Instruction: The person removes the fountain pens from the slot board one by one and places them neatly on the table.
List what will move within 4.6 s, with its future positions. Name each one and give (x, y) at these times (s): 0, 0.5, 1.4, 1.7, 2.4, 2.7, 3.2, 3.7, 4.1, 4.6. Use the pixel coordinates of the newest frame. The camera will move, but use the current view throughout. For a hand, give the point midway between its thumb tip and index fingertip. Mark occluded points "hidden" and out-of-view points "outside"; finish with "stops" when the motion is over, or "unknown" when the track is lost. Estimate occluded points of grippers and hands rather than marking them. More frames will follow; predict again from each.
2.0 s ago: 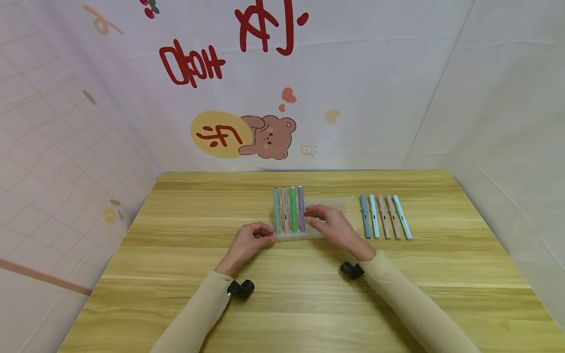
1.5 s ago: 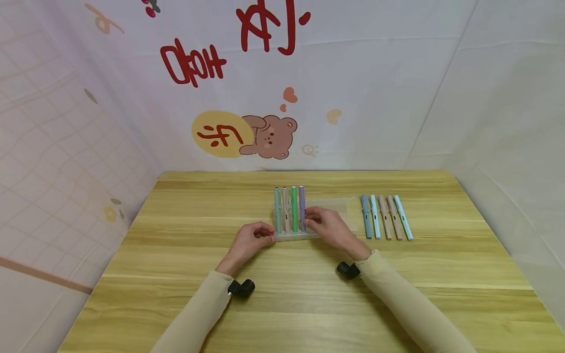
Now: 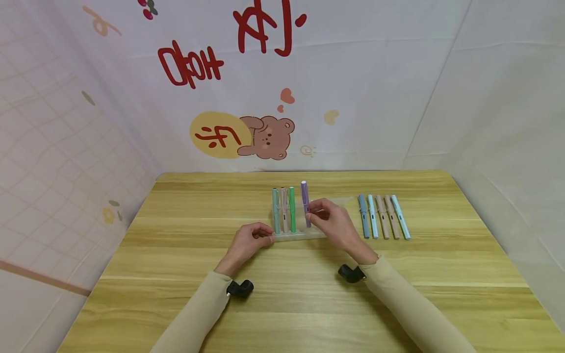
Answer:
purple fountain pen: (306, 204) (312, 206) (332, 206) (345, 205) (366, 205) (375, 205) (390, 206) (402, 207) (410, 209) (416, 212)
right hand: (307, 213) (312, 215) (333, 218) (347, 217) (369, 216) (376, 217) (392, 216) (404, 217) (413, 218) (420, 220)

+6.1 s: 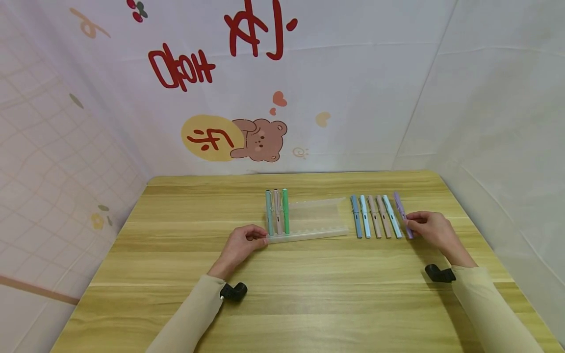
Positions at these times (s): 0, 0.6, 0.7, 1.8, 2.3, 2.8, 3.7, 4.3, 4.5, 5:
right hand: (408, 221) (406, 220) (405, 220) (405, 221) (409, 221) (409, 214) (360, 214) (329, 221) (321, 221) (304, 220)

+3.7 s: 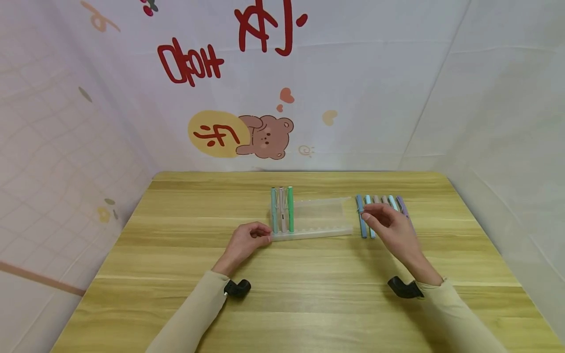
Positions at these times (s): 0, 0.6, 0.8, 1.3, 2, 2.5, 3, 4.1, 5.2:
bright green fountain pen: (291, 209) (291, 209) (291, 209) (291, 209) (291, 209) (291, 209) (291, 208) (305, 201) (339, 202)
right hand: (366, 214) (334, 220) (326, 220) (309, 219) (294, 218) (291, 219) (291, 220) (303, 212) (336, 213)

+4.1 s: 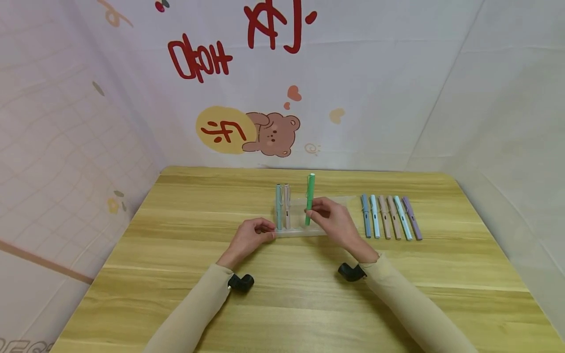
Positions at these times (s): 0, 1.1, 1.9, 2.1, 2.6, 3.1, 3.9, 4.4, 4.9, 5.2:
bright green fountain pen: (310, 199) (344, 201) (385, 204) (392, 205) (405, 209) (417, 211) (432, 212) (435, 214) (428, 214) (425, 215)
right hand: (307, 209) (341, 212) (383, 215) (389, 216) (404, 219) (418, 221) (435, 222) (436, 222) (431, 221) (430, 221)

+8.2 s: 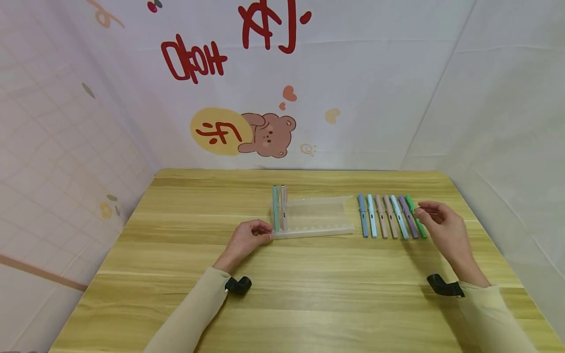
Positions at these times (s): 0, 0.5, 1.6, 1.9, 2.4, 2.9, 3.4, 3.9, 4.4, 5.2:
pale pink fountain pen: (284, 208) (284, 208) (284, 208) (284, 208) (284, 208) (284, 208) (284, 208) (284, 207) (289, 204) (310, 199)
right hand: (422, 210) (390, 211) (319, 219) (307, 220) (295, 219) (286, 219) (284, 220) (285, 220) (288, 213) (310, 210)

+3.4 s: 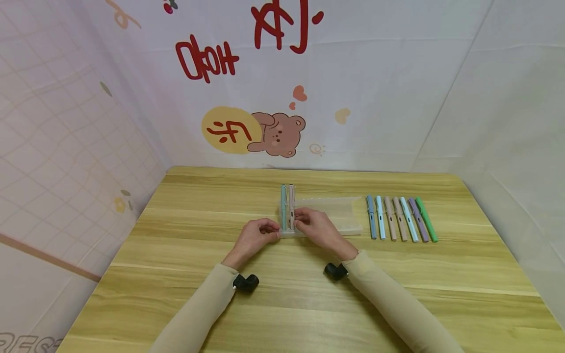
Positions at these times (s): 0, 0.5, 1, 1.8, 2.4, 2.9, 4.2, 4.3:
pale pink fountain pen: (292, 207) (292, 206) (297, 203) (319, 198) (337, 200) (350, 202) (394, 203) (398, 203)
right hand: (292, 219) (293, 219) (296, 212) (318, 209) (336, 213) (350, 216) (393, 216) (397, 216)

